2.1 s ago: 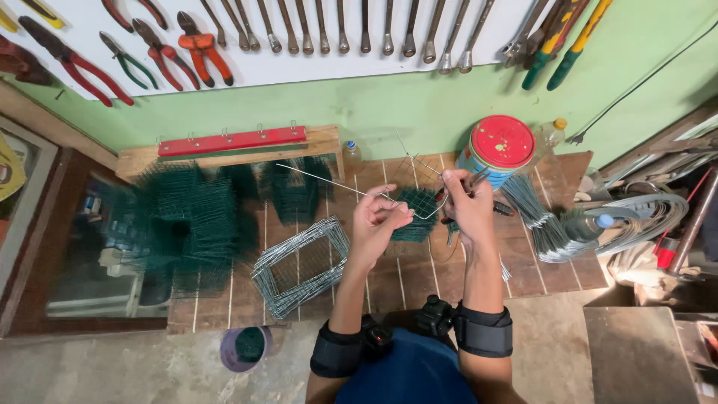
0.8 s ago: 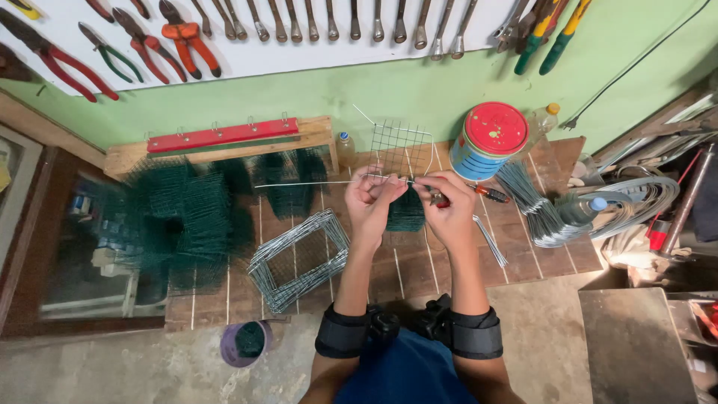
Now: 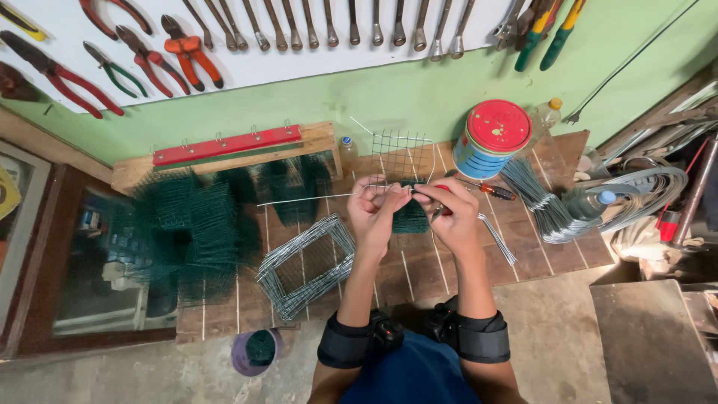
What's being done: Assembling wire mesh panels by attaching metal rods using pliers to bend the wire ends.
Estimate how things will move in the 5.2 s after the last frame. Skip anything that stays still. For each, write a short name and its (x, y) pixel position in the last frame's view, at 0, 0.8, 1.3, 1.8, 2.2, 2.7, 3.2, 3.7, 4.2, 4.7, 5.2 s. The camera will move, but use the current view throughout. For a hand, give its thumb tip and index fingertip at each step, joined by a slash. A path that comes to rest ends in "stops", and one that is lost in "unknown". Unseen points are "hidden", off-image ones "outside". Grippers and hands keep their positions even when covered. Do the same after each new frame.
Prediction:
wire mesh square with bent metal rod frame: (401, 162) (412, 167) (416, 165) (407, 163) (409, 161) (397, 160) (395, 161) (395, 160) (388, 163) (386, 157) (385, 165)
red and black handled pliers: (441, 204) (461, 203) (453, 209) (450, 200) (453, 198) (443, 193) (425, 188) (421, 186) (433, 176) (428, 179) (411, 201)
left hand: (397, 188)/(384, 176) (409, 192)/(399, 182) (413, 192)/(401, 182) (407, 190)/(394, 184) (410, 188)/(397, 178) (409, 187)/(391, 181) (412, 187)/(394, 181) (409, 188)/(391, 191) (400, 189)/(384, 187) stops
right hand: (416, 196)/(419, 184) (431, 198)/(443, 191) (435, 198)/(432, 202) (431, 193)/(430, 189) (432, 190)/(431, 187) (433, 189)/(431, 179) (429, 188)/(427, 191) (427, 188)/(424, 185) (408, 189)/(426, 175) (421, 182)/(428, 174) (424, 188)/(412, 206)

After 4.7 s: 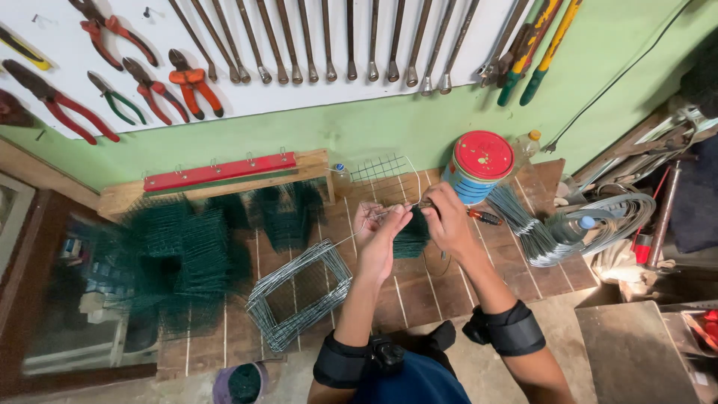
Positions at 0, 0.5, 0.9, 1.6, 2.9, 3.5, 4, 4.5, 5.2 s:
wire mesh square with bent metal rod frame: (386, 183) (385, 190) (386, 198) (391, 200) (382, 202) (384, 194) (386, 192) (388, 191) (392, 189)
red and black handled pliers: (427, 203) (410, 225) (411, 238) (412, 242) (412, 223) (415, 219) (428, 208) (424, 207) (434, 200)
left hand: (398, 210)/(384, 206) (398, 209)/(382, 211) (400, 212)/(384, 217) (401, 216)/(385, 220) (400, 224)/(377, 226) (394, 223)/(374, 220) (397, 223)/(380, 216) stops
right hand: (421, 206)/(427, 199) (423, 212)/(412, 229) (421, 210)/(405, 236) (420, 213)/(407, 240) (414, 221)/(412, 221) (408, 222)/(420, 215) (411, 223)/(422, 208) (413, 225)/(422, 212) (415, 224)/(431, 206)

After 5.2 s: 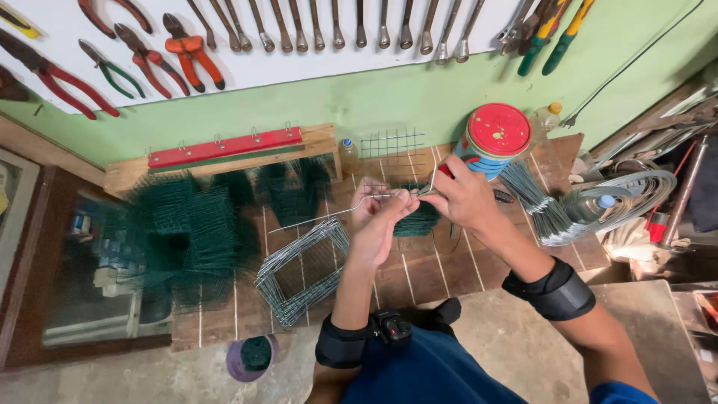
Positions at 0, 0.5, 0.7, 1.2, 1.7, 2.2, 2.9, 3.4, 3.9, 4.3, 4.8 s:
wire mesh square with bent metal rod frame: (398, 163) (409, 177) (410, 177) (388, 180) (387, 170) (397, 162) (402, 160) (405, 160) (400, 157) (402, 166) (394, 171)
red and black handled pliers: (441, 176) (457, 187) (461, 186) (433, 197) (440, 196) (441, 192) (444, 193) (447, 198) (446, 197) (440, 210) (434, 201)
left hand: (402, 196)/(387, 187) (404, 203)/(392, 189) (400, 203)/(387, 180) (380, 198)/(365, 176) (386, 201)/(370, 179) (393, 192)/(378, 168) (405, 193)/(391, 168) (406, 191)/(399, 174) (403, 192)/(393, 179) (412, 198)/(402, 183) (400, 196)/(388, 186)
right hand: (421, 200)/(438, 182) (447, 178)/(441, 174) (442, 180)/(439, 178) (421, 211)/(403, 195) (406, 206)/(410, 192) (418, 199)/(415, 190) (414, 197)/(418, 189) (416, 197)/(420, 189) (411, 194)/(425, 189) (422, 198)/(426, 193) (413, 193)/(414, 194)

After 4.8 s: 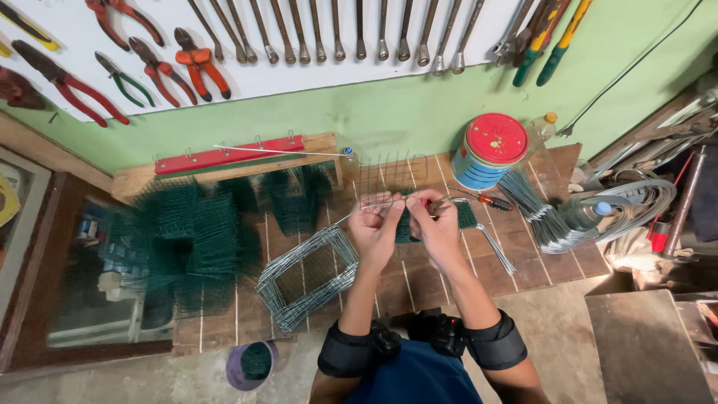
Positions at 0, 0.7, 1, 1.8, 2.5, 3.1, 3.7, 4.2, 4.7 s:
wire mesh square with bent metal rod frame: (392, 181) (383, 175) (388, 176) (382, 177) (385, 194) (385, 176) (391, 179) (385, 184) (384, 189)
red and black handled pliers: (432, 210) (409, 207) (412, 210) (410, 217) (420, 234) (428, 196) (423, 199) (415, 203) (413, 206)
left hand: (398, 205)/(386, 195) (398, 202)/(379, 205) (403, 203)/(387, 201) (398, 201)/(381, 201) (398, 202)/(393, 197) (398, 202)/(383, 195) (403, 206)/(389, 206) (401, 210)/(378, 195) (405, 210)/(401, 205)
right hand: (411, 202)/(412, 203) (410, 208)/(406, 216) (415, 207)/(408, 215) (414, 205)/(414, 225) (415, 199)/(416, 227) (416, 208)/(424, 195) (414, 204)/(427, 198) (412, 204)/(419, 208) (414, 210)/(413, 222)

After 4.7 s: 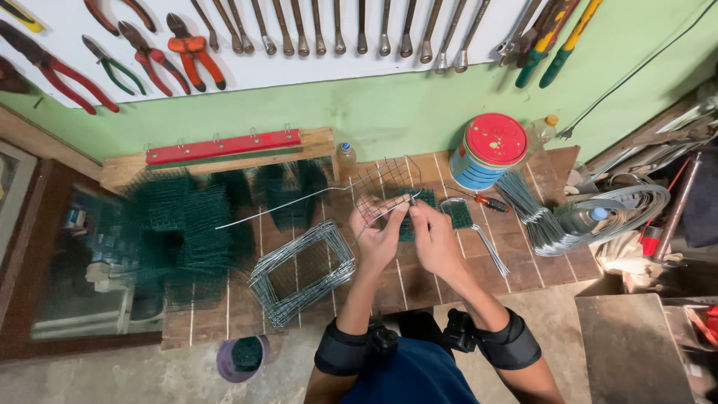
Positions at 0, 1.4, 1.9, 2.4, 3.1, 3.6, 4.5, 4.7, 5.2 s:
wire mesh square with bent metal rod frame: (384, 186) (413, 200) (418, 161) (425, 165) (426, 161) (417, 162) (424, 165) (425, 168) (430, 169)
red and black handled pliers: (413, 204) (456, 189) (459, 194) (477, 200) (485, 197) (478, 196) (482, 202) (480, 204) (486, 202)
left hand: (405, 208)/(401, 203) (381, 197)/(374, 173) (395, 175)/(369, 148) (440, 193)/(426, 168) (446, 189)/(431, 162) (438, 184)/(432, 167) (450, 190)/(441, 169) (450, 191)/(440, 171) (451, 191)/(444, 174)
right hand: (414, 208)/(412, 221) (451, 164)/(448, 177) (469, 176)/(470, 183) (479, 184)/(480, 187) (480, 182)/(479, 186) (468, 185)/(465, 187) (458, 195)/(459, 187) (457, 193)/(458, 189) (461, 191)/(463, 192)

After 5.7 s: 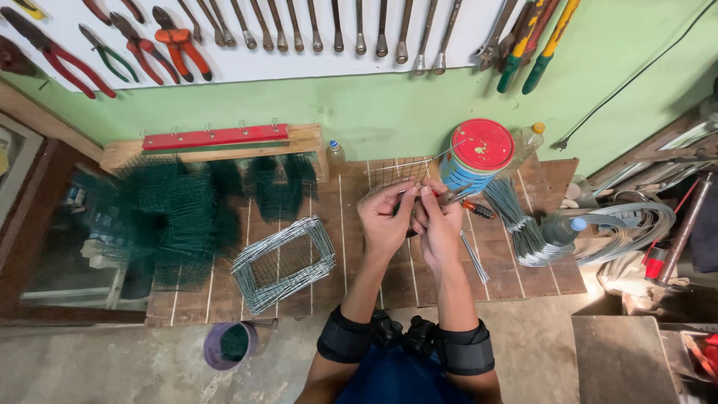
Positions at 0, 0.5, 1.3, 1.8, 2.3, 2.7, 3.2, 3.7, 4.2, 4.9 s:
wire mesh square with bent metal rod frame: (397, 177) (401, 182) (360, 171) (369, 174) (377, 182) (385, 191) (377, 163) (386, 164) (382, 166) (390, 170)
red and black handled pliers: (445, 200) (442, 197) (412, 219) (399, 209) (409, 224) (425, 229) (435, 186) (439, 173) (435, 176) (443, 179)
left hand: (410, 192)/(410, 180) (410, 197)/(413, 189) (381, 188)/(369, 171) (392, 191)/(382, 173) (396, 190)/(392, 181) (400, 193)/(404, 185) (402, 188)/(393, 168) (403, 190)/(398, 170) (405, 190)/(398, 171) (414, 196)/(408, 178)
right hand: (427, 190)/(424, 185) (424, 191)/(424, 199) (410, 205)/(398, 210) (403, 197)/(401, 216) (409, 195)/(406, 218) (417, 197)/(419, 222) (418, 192)/(416, 171) (422, 191)/(419, 166) (421, 190)/(420, 170) (429, 195)/(427, 172)

